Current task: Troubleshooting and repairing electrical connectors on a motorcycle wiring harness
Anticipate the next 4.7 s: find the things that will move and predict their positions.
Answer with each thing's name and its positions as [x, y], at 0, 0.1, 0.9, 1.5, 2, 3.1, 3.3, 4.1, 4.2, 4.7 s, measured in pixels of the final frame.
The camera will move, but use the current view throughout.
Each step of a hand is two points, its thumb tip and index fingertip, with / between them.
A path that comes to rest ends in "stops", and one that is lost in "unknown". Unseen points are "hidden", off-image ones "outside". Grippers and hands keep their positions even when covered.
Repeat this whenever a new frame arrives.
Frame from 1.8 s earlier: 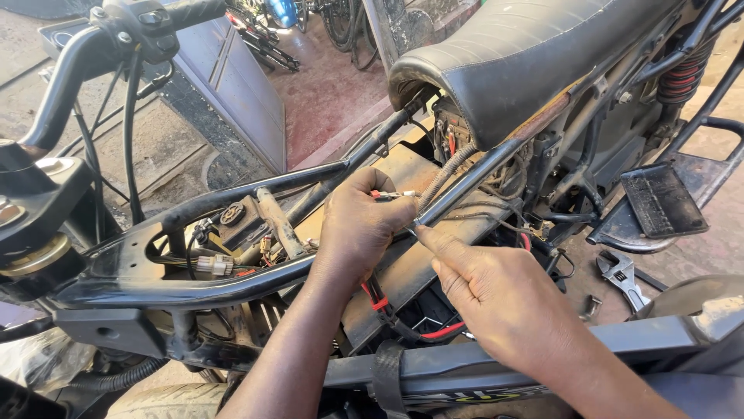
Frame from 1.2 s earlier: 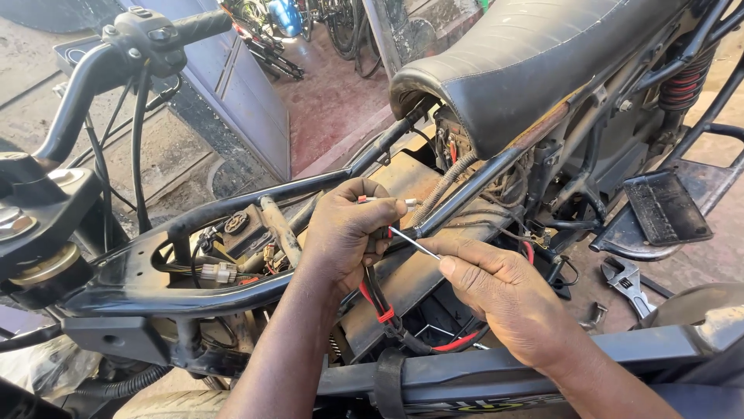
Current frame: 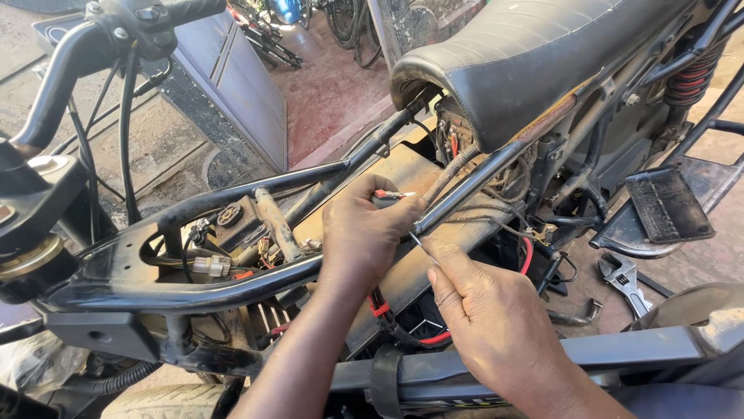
small flathead screwdriver: [423, 248] [440, 256] hidden hidden [605, 191] hidden hidden hidden hidden [670, 203]
electrical connector with red and black cable: [387, 200] [388, 226] [468, 266] [486, 255] [534, 201] [506, 280] [510, 292] [505, 258] [522, 233] [578, 209]
left hand: [417, 200]/[399, 204] [412, 195]/[392, 205] [473, 206]/[440, 249] [472, 202]/[464, 231] [476, 226]/[494, 244] [537, 257]/[477, 284] [521, 244]/[460, 279] [497, 210]/[493, 264] [504, 240]/[489, 283] [479, 225]/[481, 273]
right hand: [437, 276]/[431, 259] [456, 268]/[449, 273] [451, 284]/[495, 299] [491, 265]/[511, 274] [565, 214]/[537, 180] [483, 313]/[504, 319] [482, 309]/[487, 308] [507, 263]/[489, 300] [566, 231]/[533, 267] [617, 214]/[580, 180]

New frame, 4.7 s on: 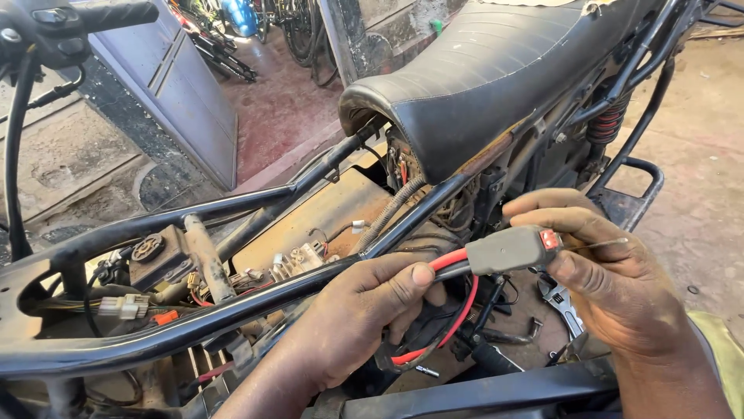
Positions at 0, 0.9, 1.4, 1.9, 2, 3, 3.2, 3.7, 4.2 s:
small flathead screwdriver: [604, 243] [594, 268] [522, 322] [531, 352] [536, 364] [573, 294] [557, 282] hidden hidden
electrical connector with red and black cable: [523, 247] [497, 248] [480, 295] [481, 310] [484, 309] [490, 284] [487, 271] [387, 215] [390, 213]
left hand: [428, 262]/[430, 312] [457, 291]/[435, 311] [468, 275]/[440, 301] [458, 278]/[438, 298] [455, 272]/[442, 296] [449, 257]/[445, 303] [471, 276]/[447, 295] [338, 200]/[379, 218] [389, 222]/[396, 226]
right hand: [558, 252]/[524, 217] [524, 259]/[508, 229] [457, 327]/[450, 283] [449, 330]/[443, 280] [449, 332]/[449, 278] [504, 289]/[475, 269] [498, 288]/[473, 260] [384, 340]/[361, 339] [409, 325]/[396, 320]

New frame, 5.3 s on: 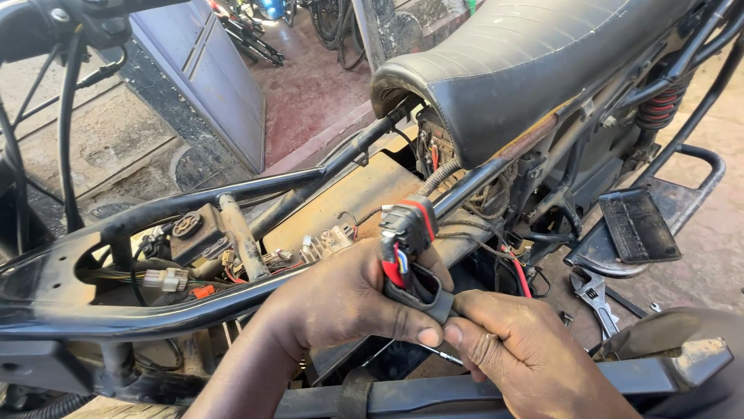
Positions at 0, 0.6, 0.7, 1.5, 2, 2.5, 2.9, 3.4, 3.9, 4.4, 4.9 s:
small flathead screwdriver: hidden hidden hidden hidden hidden [644, 250] [682, 282] [687, 277] [648, 292] [606, 273] [600, 271]
electrical connector with red and black cable: [407, 225] [393, 192] [390, 191] [399, 158] [436, 152] [505, 200] [581, 256] [583, 262] [534, 275] [509, 277] [510, 275]
left hand: [440, 343]/[440, 312] [425, 233]/[402, 262] [428, 238]/[399, 272] [417, 222]/[385, 246] [442, 246]/[424, 259] [469, 298]/[489, 257] [545, 330]/[521, 315] [562, 302]/[556, 275] [486, 284]/[485, 301] [474, 276]/[473, 291] [477, 269]/[465, 295]
right hand: [447, 325]/[474, 364] [441, 319]/[480, 351] [440, 317]/[484, 351] [431, 323]/[423, 322] [440, 312]/[438, 295] [584, 259]/[582, 165] [618, 289]/[594, 222] [614, 290]/[598, 238] [567, 290]/[530, 252] [539, 281]/[494, 253] [538, 282]/[492, 243]

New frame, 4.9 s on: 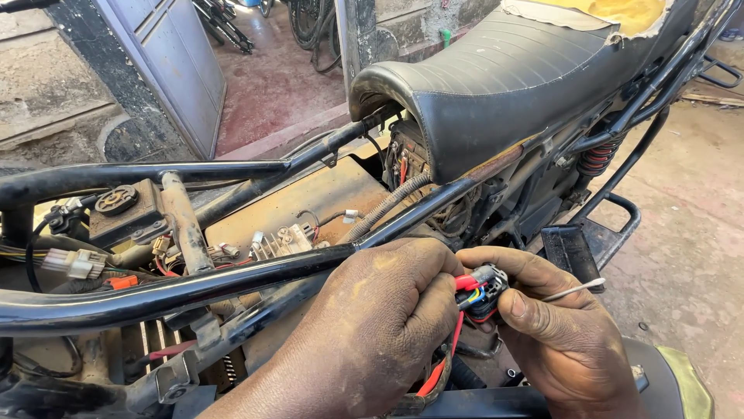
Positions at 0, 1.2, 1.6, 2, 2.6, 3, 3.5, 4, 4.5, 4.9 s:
small flathead screwdriver: [567, 292] [597, 299] [572, 293] [602, 356] [546, 285] [563, 284] [564, 279] [498, 280] [518, 280] [525, 291]
electrical connector with red and black cable: [482, 290] [509, 281] [483, 280] [484, 370] [465, 268] [411, 244] [425, 257] [448, 273] [451, 287] [462, 290]
left hand: [453, 280]/[437, 306] [494, 316]/[477, 329] [488, 310]/[487, 269] [516, 366]/[567, 259] [458, 320]/[473, 242] [387, 272]/[425, 222] [400, 272]/[440, 233] [431, 278]/[449, 259] [418, 281]/[437, 288] [434, 290]/[447, 297]
right hand: [510, 299]/[463, 256] [536, 315]/[545, 283] [509, 309]/[509, 270] [511, 353]/[522, 353] [482, 274]/[487, 282] [579, 312]/[591, 189] [559, 300]/[513, 260] [465, 277]/[438, 249] [487, 270]/[449, 267] [492, 281]/[454, 265]

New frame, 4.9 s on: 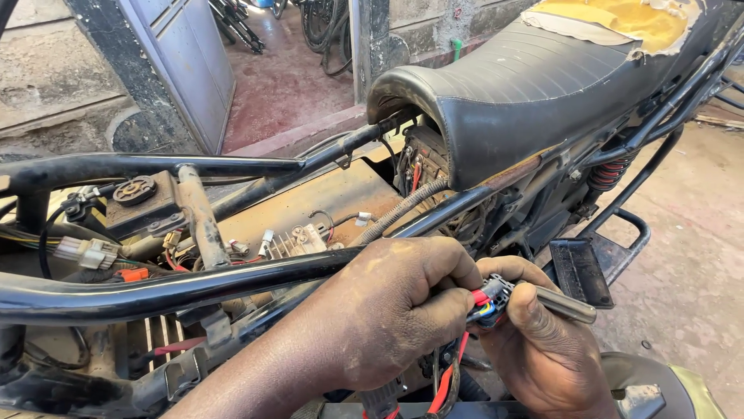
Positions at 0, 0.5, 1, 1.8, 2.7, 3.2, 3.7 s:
small flathead screwdriver: [556, 301] [542, 316] [544, 287] [582, 312] [567, 321] [561, 319] [582, 299]
electrical connector with red and black cable: [491, 298] [480, 304] [478, 279] [456, 279] [460, 288] [456, 295] [463, 279]
left hand: [465, 296]/[476, 304] [447, 282]/[459, 296] [460, 305]/[457, 276] [447, 305]/[427, 302] [443, 317]/[416, 304] [449, 314]/[414, 314] [442, 303]/[456, 297]
right hand: [523, 290]/[481, 273] [505, 312]/[466, 272] [512, 275]/[473, 243] [528, 311]/[516, 294] [506, 308]/[502, 302] [494, 307]/[487, 311] [517, 293]/[514, 291]

